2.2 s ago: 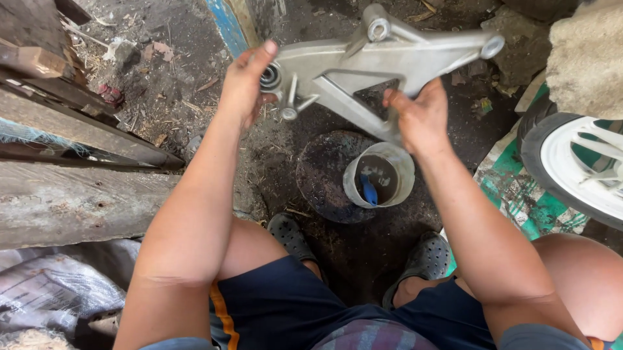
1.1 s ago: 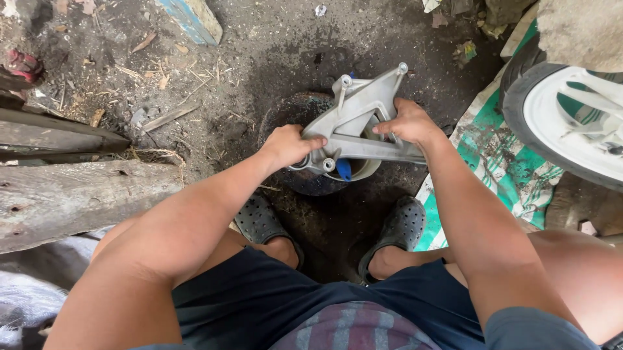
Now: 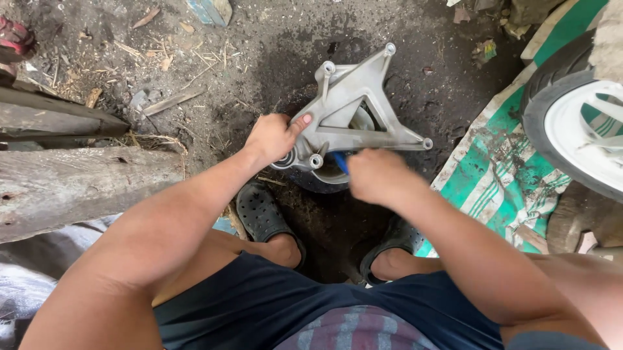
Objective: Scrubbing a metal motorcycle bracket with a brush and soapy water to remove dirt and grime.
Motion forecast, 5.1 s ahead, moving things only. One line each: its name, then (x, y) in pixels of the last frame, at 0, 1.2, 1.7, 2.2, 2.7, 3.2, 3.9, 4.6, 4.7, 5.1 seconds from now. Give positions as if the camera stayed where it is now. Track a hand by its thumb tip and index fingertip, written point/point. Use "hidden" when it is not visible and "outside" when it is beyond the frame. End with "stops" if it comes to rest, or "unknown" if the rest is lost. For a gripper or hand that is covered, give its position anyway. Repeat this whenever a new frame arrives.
silver metal motorcycle bracket: (345, 109) (357, 62) (343, 100) (346, 100) (346, 106) (345, 110) (337, 104) (341, 101) (343, 106) (348, 100)
red-handled brush with black bristles: hidden (334, 145) (372, 143) (371, 130) (369, 118) (378, 113) (345, 109) (340, 118) (355, 106) (334, 136)
blue-handled brush: (340, 161) (332, 173) stops
left hand: (313, 118)/(295, 141) (304, 80)/(288, 103) (311, 113)/(296, 136) (321, 139)/(295, 137) (325, 141)/(305, 101) (335, 165)/(308, 109) (319, 181)/(309, 106) (323, 180)/(312, 104) stops
right hand: (356, 182)/(362, 181) (348, 142)/(344, 128) (373, 155)/(378, 127) (322, 137)/(319, 105) (366, 126)/(372, 106) (371, 113)/(381, 99) (340, 121)/(345, 105) (335, 132)/(338, 117) (355, 115)/(352, 105) (333, 144)/(331, 129)

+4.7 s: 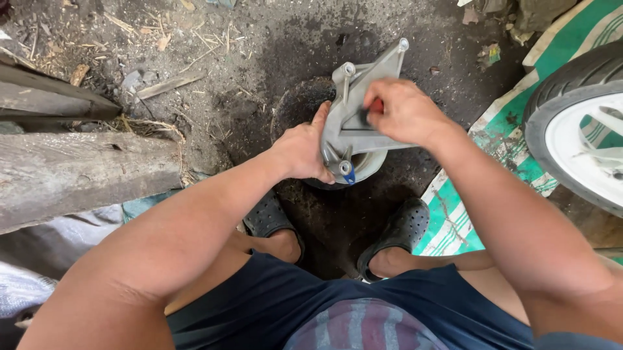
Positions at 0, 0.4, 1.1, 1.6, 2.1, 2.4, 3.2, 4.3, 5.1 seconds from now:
red-handled brush with black bristles: (373, 108) (350, 137) (345, 139) (345, 140) (354, 141) (346, 139) (365, 128) (360, 145) (355, 153)
right hand: (372, 117)/(369, 107) (348, 146)/(349, 130) (336, 150)/(358, 150) (342, 148)/(362, 154) (357, 149)/(355, 133) (348, 150)/(342, 136) (360, 148)/(358, 126) (368, 155)/(354, 144) (362, 159)/(350, 151)

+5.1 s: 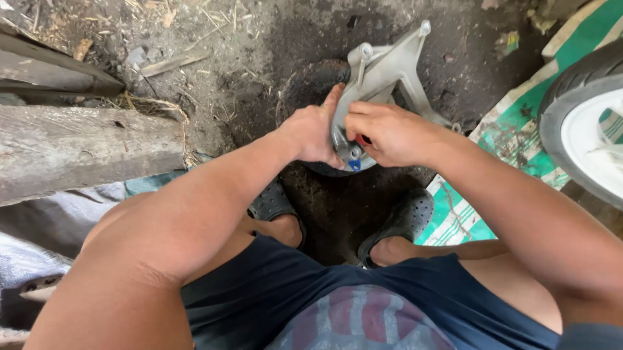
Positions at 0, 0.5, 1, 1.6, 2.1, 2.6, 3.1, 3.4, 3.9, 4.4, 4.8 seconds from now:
silver metal motorcycle bracket: (380, 89) (379, 81) (380, 86) (369, 89) (401, 98) (411, 87) (378, 98) (373, 101) (365, 102) (364, 97) (369, 100)
red-handled brush with black bristles: (361, 140) (363, 124) (357, 134) (401, 124) (437, 117) (468, 102) (444, 114) (398, 105) (385, 98) (364, 113) (381, 105)
left hand: (346, 169)/(341, 86) (346, 172)/(338, 89) (346, 172)/(340, 90) (347, 170)/(336, 90) (335, 166)/(353, 88) (329, 158)/(354, 74) (335, 174)/(329, 86) (342, 178)/(331, 94) (344, 178)/(334, 97) stops
right hand: (368, 147)/(357, 138) (372, 133)/(360, 120) (366, 137)/(355, 128) (384, 123)/(372, 115) (427, 119)/(429, 109) (457, 114)/(462, 97) (433, 111)/(456, 111) (391, 108)/(409, 97) (376, 97)/(392, 95) (354, 120)/(370, 112) (372, 116)/(388, 107)

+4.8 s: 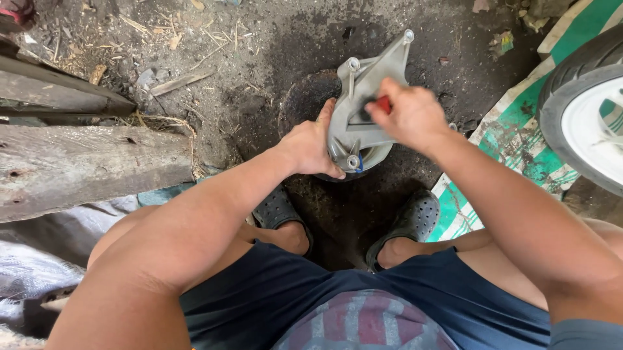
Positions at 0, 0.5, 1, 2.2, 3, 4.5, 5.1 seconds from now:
red-handled brush with black bristles: (379, 106) (368, 115) (370, 118) (406, 78) (398, 93) (438, 90) (457, 108)
right hand: (370, 117)/(385, 107) (361, 115)/(373, 111) (362, 122)/(374, 113) (401, 84)/(417, 82) (393, 109)/(409, 97) (426, 103)/(440, 95) (453, 116)/(465, 115)

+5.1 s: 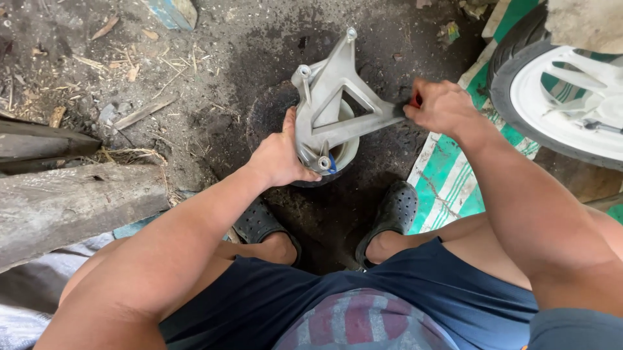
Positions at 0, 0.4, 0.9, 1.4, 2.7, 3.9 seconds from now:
red-handled brush with black bristles: (411, 101) (440, 96) (421, 92) (399, 98) (390, 91) (350, 45)
right hand: (408, 110)/(420, 107) (433, 98)/(451, 93) (417, 98)/(432, 93) (393, 107)/(407, 99) (380, 100)/(392, 98) (346, 59)/(355, 56)

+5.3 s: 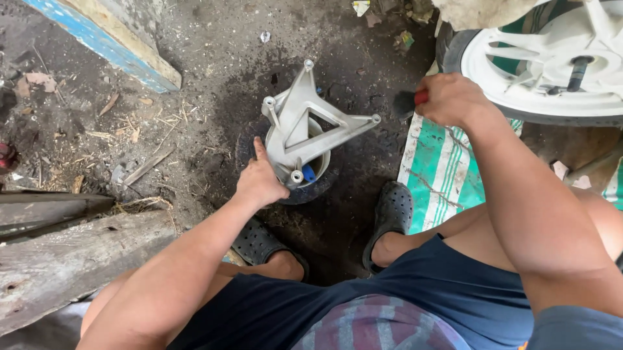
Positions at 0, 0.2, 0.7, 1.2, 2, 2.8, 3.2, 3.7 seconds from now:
silver metal motorcycle bracket: (302, 124) (300, 124) (260, 60) (250, 46) (241, 49) (336, 83) (381, 72) (420, 77)
red-handled brush with black bristles: (413, 100) (410, 120) (292, 153) (285, 152) (274, 151) (284, 159) (291, 164) (291, 164)
small white plastic bucket: (302, 156) (302, 156) (302, 156) (302, 156) (302, 156) (302, 156) (299, 148) (287, 150)
left hand: (287, 200)/(256, 140) (285, 193)/(260, 146) (258, 148)/(239, 109) (206, 146)/(244, 120) (177, 153)/(239, 122) (191, 83)/(271, 120) (287, 146)/(263, 154) (259, 141)/(241, 144)
right hand: (419, 108)/(419, 95) (417, 131)/(415, 115) (293, 156)/(302, 150) (287, 154)/(296, 150) (286, 152)/(291, 147) (371, 37)/(361, 53) (415, 44)/(419, 55) (460, 56)/(464, 62)

